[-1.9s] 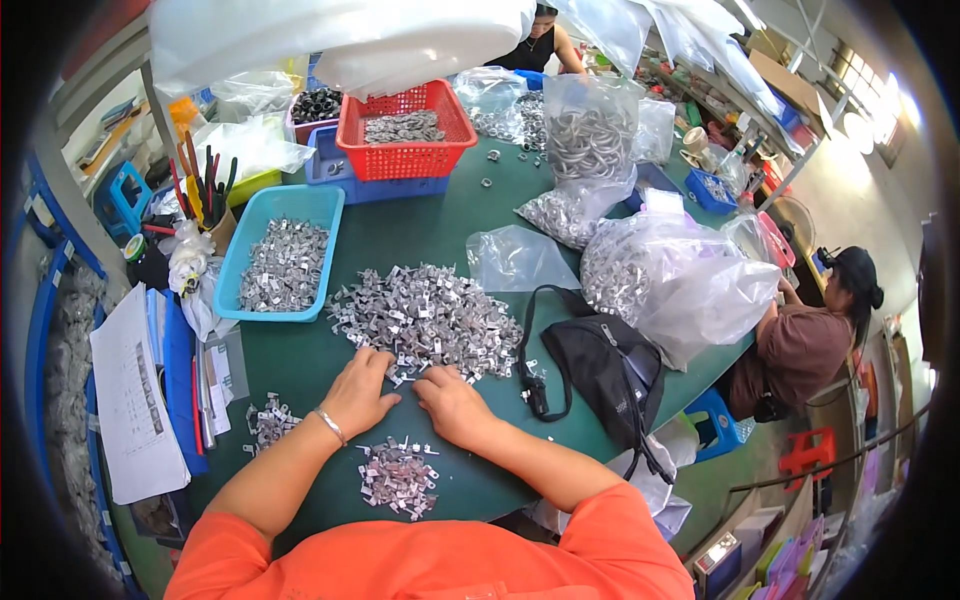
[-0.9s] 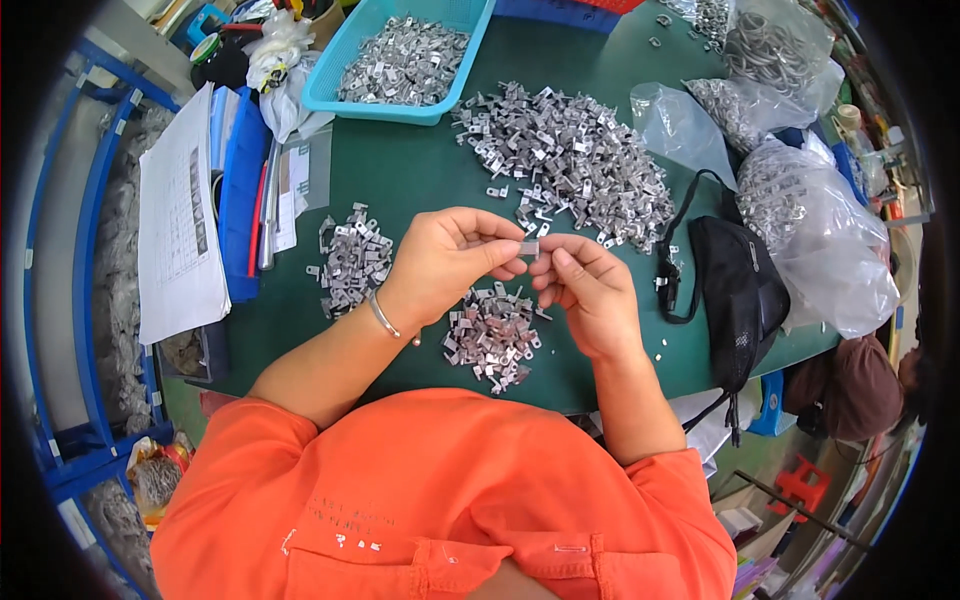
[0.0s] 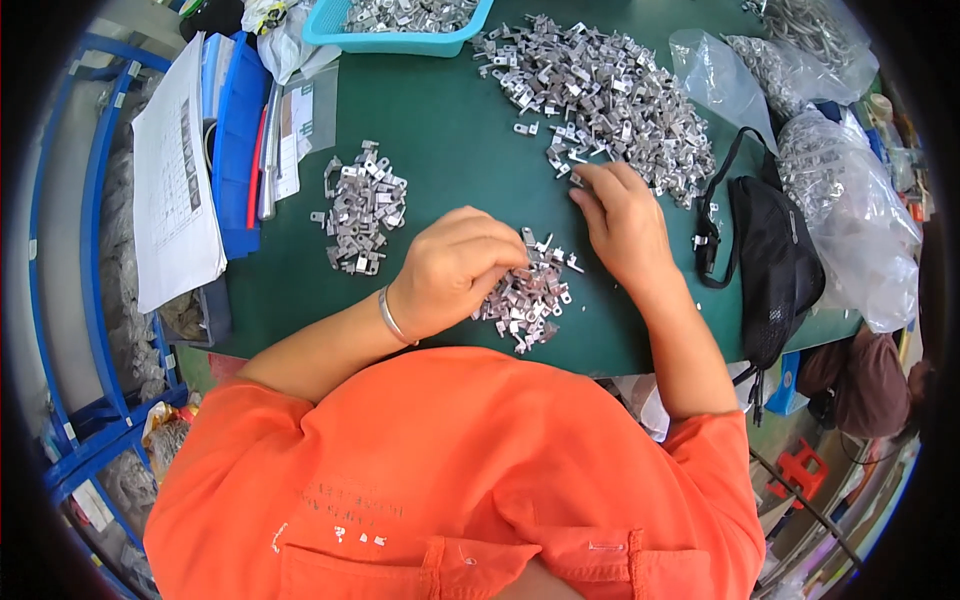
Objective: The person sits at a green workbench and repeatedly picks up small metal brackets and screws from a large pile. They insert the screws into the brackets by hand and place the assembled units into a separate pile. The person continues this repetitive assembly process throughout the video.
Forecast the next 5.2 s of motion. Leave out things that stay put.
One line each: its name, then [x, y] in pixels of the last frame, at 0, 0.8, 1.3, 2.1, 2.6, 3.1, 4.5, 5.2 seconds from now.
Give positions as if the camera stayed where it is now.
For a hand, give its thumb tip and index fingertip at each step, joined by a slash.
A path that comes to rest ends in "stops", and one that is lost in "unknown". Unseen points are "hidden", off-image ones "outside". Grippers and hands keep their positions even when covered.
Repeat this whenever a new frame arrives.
small metal bracket: [578, 178] [573, 208] [569, 229] hidden hidden hidden hidden hidden
small metal bracket: hidden hidden hidden [561, 182] [561, 238] hidden hidden hidden
small metal bracket: hidden hidden hidden hidden hidden [563, 155] [569, 193] [437, 26]
left hand: [508, 260]/[517, 259] [506, 296]/[518, 293] [530, 244]/[539, 223] [494, 243]/[504, 237] [538, 234]/[543, 224] [357, 181]/[357, 171] [413, 187]/[417, 174] [428, 39]/[426, 21]
right hand: [582, 195]/[582, 180] [576, 236]/[573, 224] [591, 225]/[572, 219] [574, 182]/[567, 181] [569, 235]/[562, 220] [573, 164]/[565, 142] [579, 192]/[570, 198] [573, 149]/[573, 136]

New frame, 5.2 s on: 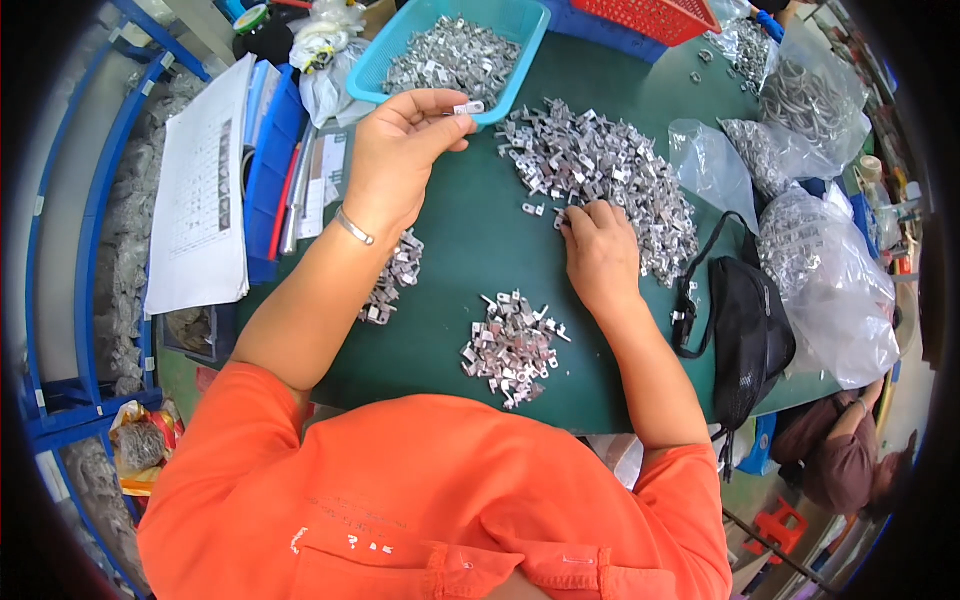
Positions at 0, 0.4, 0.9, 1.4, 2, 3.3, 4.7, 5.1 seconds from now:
small metal bracket: [561, 219] [571, 256] [588, 285] [579, 286] [555, 305] hidden hidden hidden
small metal bracket: hidden [553, 223] [553, 223] [553, 223] [553, 223] [529, 310] hidden hidden
small metal bracket: [533, 208] [533, 208] [533, 208] [533, 208] [533, 208] [533, 208] hidden [559, 265]
right hand: [571, 229]/[573, 217] [588, 251]/[574, 249] [609, 279]/[592, 276] [599, 284]/[585, 275] [563, 310]/[560, 293] [549, 325]/[542, 318] [582, 232]/[578, 224] [573, 270]/[567, 255]

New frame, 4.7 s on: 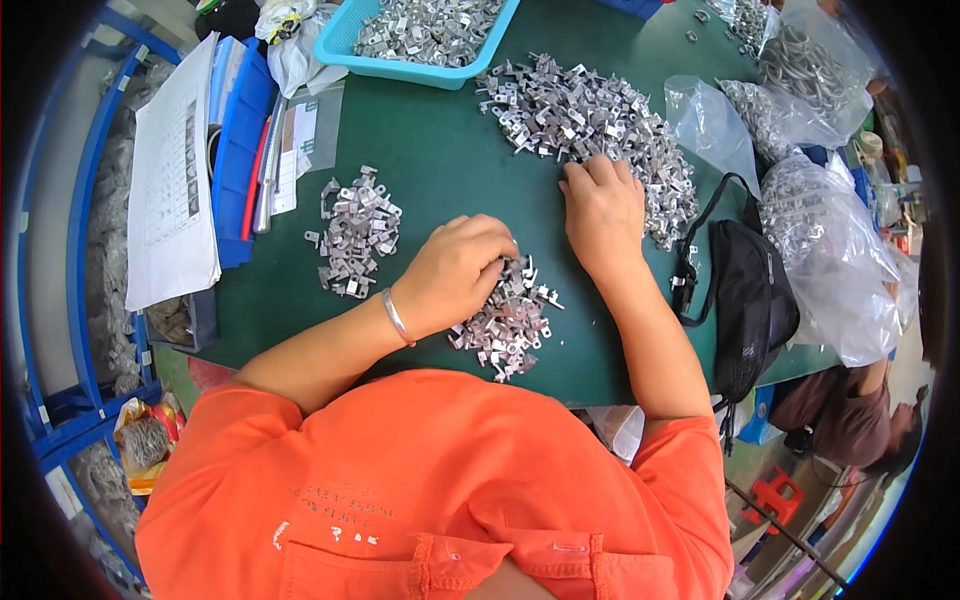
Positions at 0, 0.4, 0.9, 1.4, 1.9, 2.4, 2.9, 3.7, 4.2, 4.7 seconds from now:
small metal bracket: hidden [549, 227] [540, 262] [442, 70] hidden hidden hidden hidden hidden hidden
small metal bracket: hidden hidden hidden hidden [553, 257] [530, 276] hidden hidden hidden hidden
small metal bracket: hidden hidden hidden hidden hidden hidden hidden [535, 258] [501, 275] hidden
small metal bracket: hidden hidden hidden hidden hidden hidden hidden [579, 206] [579, 206] [512, 261]
left hand: [497, 261]/[507, 251] [514, 237]/[526, 227] [527, 262]/[530, 252] [426, 81]/[430, 69] [546, 275]/[546, 252] [508, 281]/[515, 269] [336, 216]/[342, 207] [518, 270]/[528, 249] [485, 275]/[491, 268] [459, 273]/[465, 265]
right hand: [574, 192]/[570, 183] [565, 232]/[559, 217] [555, 274]/[563, 252] [577, 205]/[577, 187] [564, 252]/[562, 237] [537, 289]/[536, 280] [569, 191]/[567, 179] [554, 254]/[540, 247] [576, 226]/[584, 222] [531, 257]/[517, 255]

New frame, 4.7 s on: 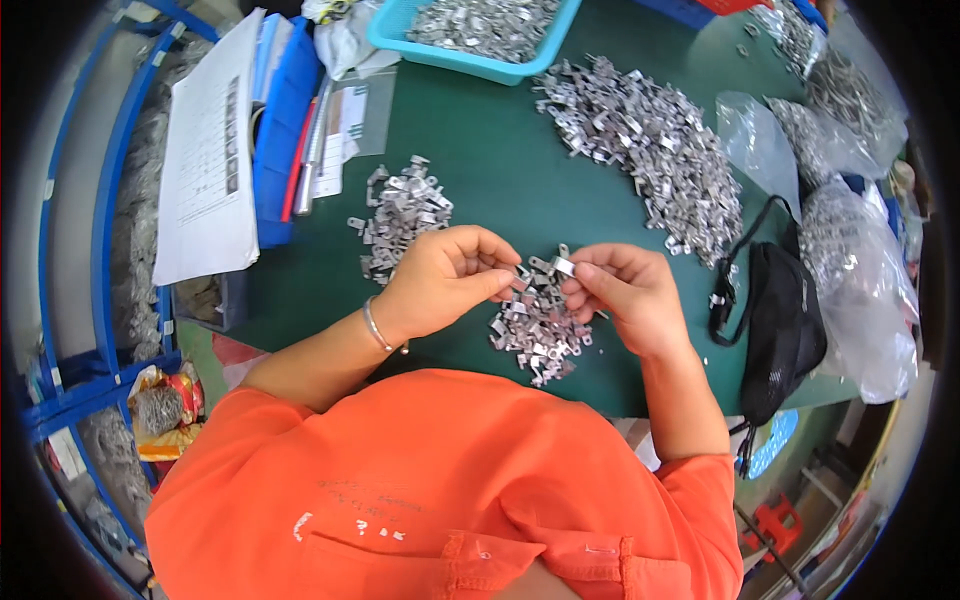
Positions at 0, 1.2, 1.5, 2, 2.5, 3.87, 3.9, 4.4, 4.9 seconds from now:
small metal bracket: [564, 265] [537, 275] hidden hidden hidden hidden hidden hidden hidden
small metal bracket: hidden hidden hidden [638, 186] [597, 240] hidden hidden hidden hidden
small metal bracket: hidden hidden hidden hidden hidden hidden hidden [583, 196] [581, 216]
left hand: [508, 272]/[514, 265] [524, 280]/[533, 268] [397, 220]/[396, 212] [390, 218]/[390, 210] [555, 258]/[565, 236] [549, 302]/[562, 290] [549, 301]/[563, 290] [539, 268]/[546, 258] [397, 213]/[399, 201]
right hand: [581, 263]/[566, 259] [557, 300]/[545, 279] [574, 191]/[556, 157] [641, 210]/[637, 194] [616, 227]/[602, 234] [591, 222]/[593, 210] [589, 220]/[592, 207] [593, 250]/[594, 236] [590, 220]/[595, 215]

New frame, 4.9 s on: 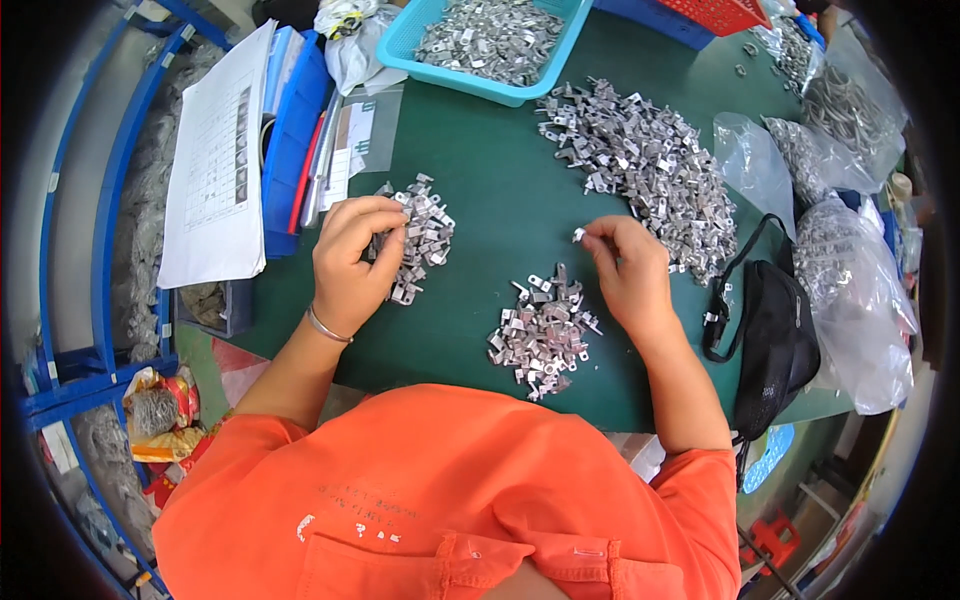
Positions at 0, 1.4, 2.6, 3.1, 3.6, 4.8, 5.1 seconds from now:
small metal bracket: hidden [581, 221] [578, 273] [434, 221] hidden hidden hidden
small metal bracket: hidden hidden hidden hidden hidden [587, 279] [564, 297]
left hand: [401, 230]/[404, 218] [528, 275]/[540, 244] [549, 271]/[557, 255] [429, 231]/[431, 218] [512, 248]/[523, 232] [574, 303]/[575, 277] [548, 297]/[556, 281]
right hand: [588, 240]/[593, 235] [595, 265]/[603, 260] [593, 278]/[590, 259] [620, 218]/[614, 201] [604, 243]/[587, 244] [605, 277]/[595, 279] [598, 291]/[596, 277]

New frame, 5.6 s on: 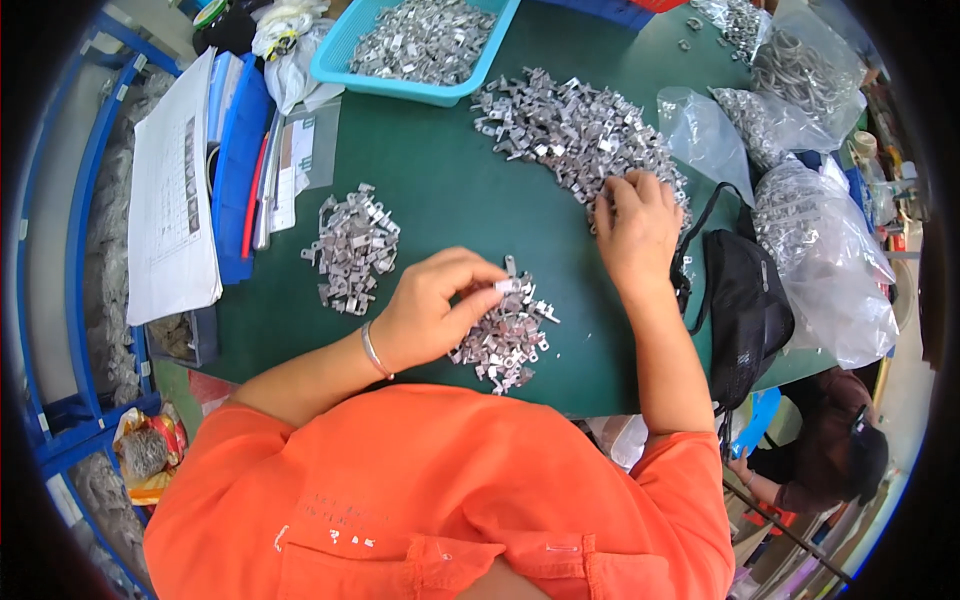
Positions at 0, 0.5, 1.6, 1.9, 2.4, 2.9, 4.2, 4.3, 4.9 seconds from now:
small metal bracket: [506, 285] [364, 214] hidden hidden hidden hidden hidden hidden hidden
small metal bracket: hidden hidden hidden hidden [577, 255] [512, 276] hidden hidden hidden
small metal bracket: hidden hidden hidden hidden [585, 214] [585, 214] [505, 275] [506, 282] hidden
small metal bracket: hidden hidden hidden hidden hidden hidden [577, 224] [567, 254] [563, 290]
left hand: [492, 293]/[498, 280] [365, 227]/[367, 214] [521, 292]/[521, 274] [489, 293]/[500, 290] [491, 283]/[503, 266] [498, 282]/[506, 265] [500, 285]/[505, 236] [504, 288]/[509, 243] [516, 310]/[524, 296]
right hand: [604, 198]/[613, 185] [623, 201]/[613, 183] [546, 293]/[554, 287] [586, 258]/[585, 246] [589, 262]/[596, 256] [592, 245]/[595, 240] [580, 232]/[580, 225] [582, 249]/[569, 243] [564, 296]/[569, 286]

